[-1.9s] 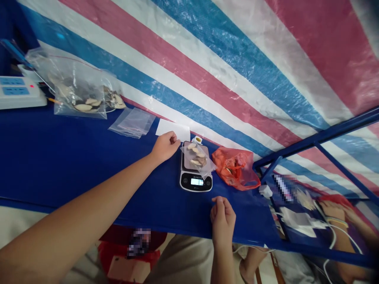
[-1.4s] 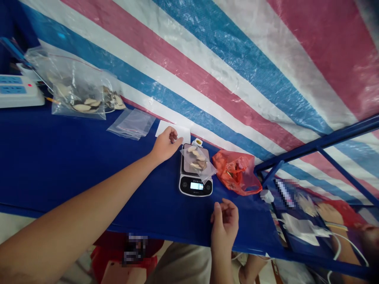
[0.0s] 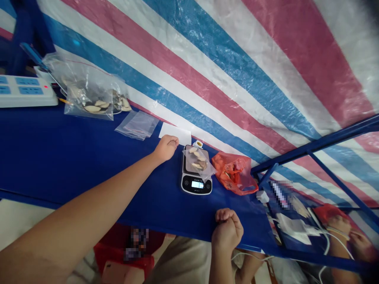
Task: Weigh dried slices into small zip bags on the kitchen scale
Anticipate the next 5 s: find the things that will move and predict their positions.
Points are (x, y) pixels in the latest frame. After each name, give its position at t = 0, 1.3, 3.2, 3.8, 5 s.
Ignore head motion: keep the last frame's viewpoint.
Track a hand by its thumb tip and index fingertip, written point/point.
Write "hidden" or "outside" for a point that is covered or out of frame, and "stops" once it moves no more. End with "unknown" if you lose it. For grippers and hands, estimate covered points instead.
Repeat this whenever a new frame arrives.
long pale dried slice: hidden hidden (235, 172) (219, 179) hidden
left hand: (174, 146)/(174, 149) (178, 136)/(174, 150) (182, 138)/(180, 144) (185, 139)/(182, 144) (191, 150)/(190, 147)
right hand: (222, 217)/(224, 221) (219, 211)/(218, 213) (232, 171)/(234, 172) (219, 184)/(223, 182) (209, 171)/(211, 172)

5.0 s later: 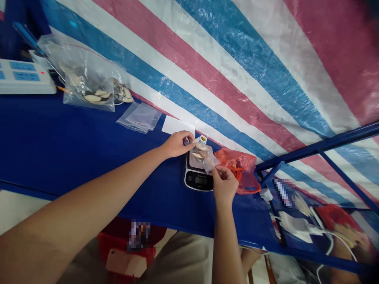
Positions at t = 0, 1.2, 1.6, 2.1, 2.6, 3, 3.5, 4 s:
left hand: (195, 145)/(194, 142) (186, 130)/(186, 131) (186, 131)/(186, 131) (204, 155)/(210, 153) stops
right hand: (213, 167)/(215, 168) (229, 178)/(228, 181) (228, 178)/(226, 180) (207, 176)/(203, 163) (211, 179)/(207, 169) (209, 175)/(204, 157) (205, 169)/(205, 168) (218, 179)/(217, 176)

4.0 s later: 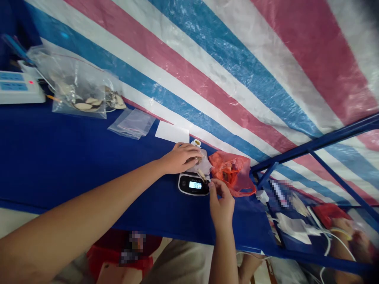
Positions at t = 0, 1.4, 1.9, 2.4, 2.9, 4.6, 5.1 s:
small zip bag of dried slices: (201, 163) (195, 158) stops
left hand: (195, 160)/(203, 157) (179, 134)/(180, 132) (180, 135)/(180, 134) stops
right hand: (211, 182)/(209, 179) (230, 161)/(226, 168) (218, 167)/(217, 164) (227, 172)/(227, 167) (226, 177)/(227, 174) unknown

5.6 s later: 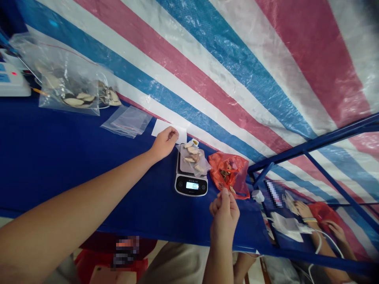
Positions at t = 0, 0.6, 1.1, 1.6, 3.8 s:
small zip bag of dried slices: (194, 159) (194, 158) (203, 170) (201, 153) (105, 105)
right hand: (225, 188)/(220, 200) (208, 157)/(204, 156) (225, 159)/(216, 161) (219, 153)/(216, 151) (222, 175)/(227, 177)

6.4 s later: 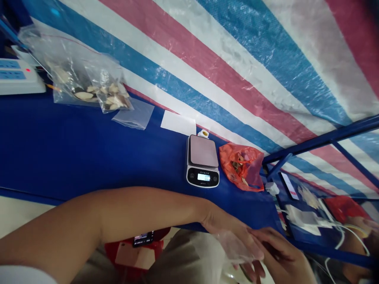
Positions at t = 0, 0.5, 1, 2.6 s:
empty small clear zip bag: (228, 254) (213, 248) (205, 253) hidden
left hand: (256, 262)/(261, 272) (248, 243)/(251, 244) (257, 242)/(245, 243) unknown
right hand: (248, 237)/(244, 237) (248, 231)/(241, 227) (237, 229)/(239, 214) (249, 232)/(244, 210)

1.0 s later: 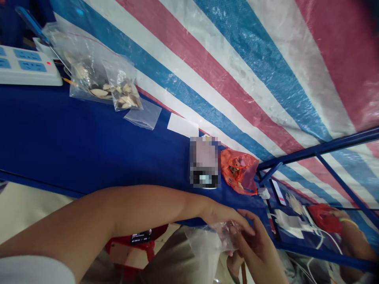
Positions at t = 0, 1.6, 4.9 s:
empty small clear zip bag: (212, 243) hidden (215, 232)
right hand: (237, 225)/(238, 213) (247, 229)/(242, 210) unknown

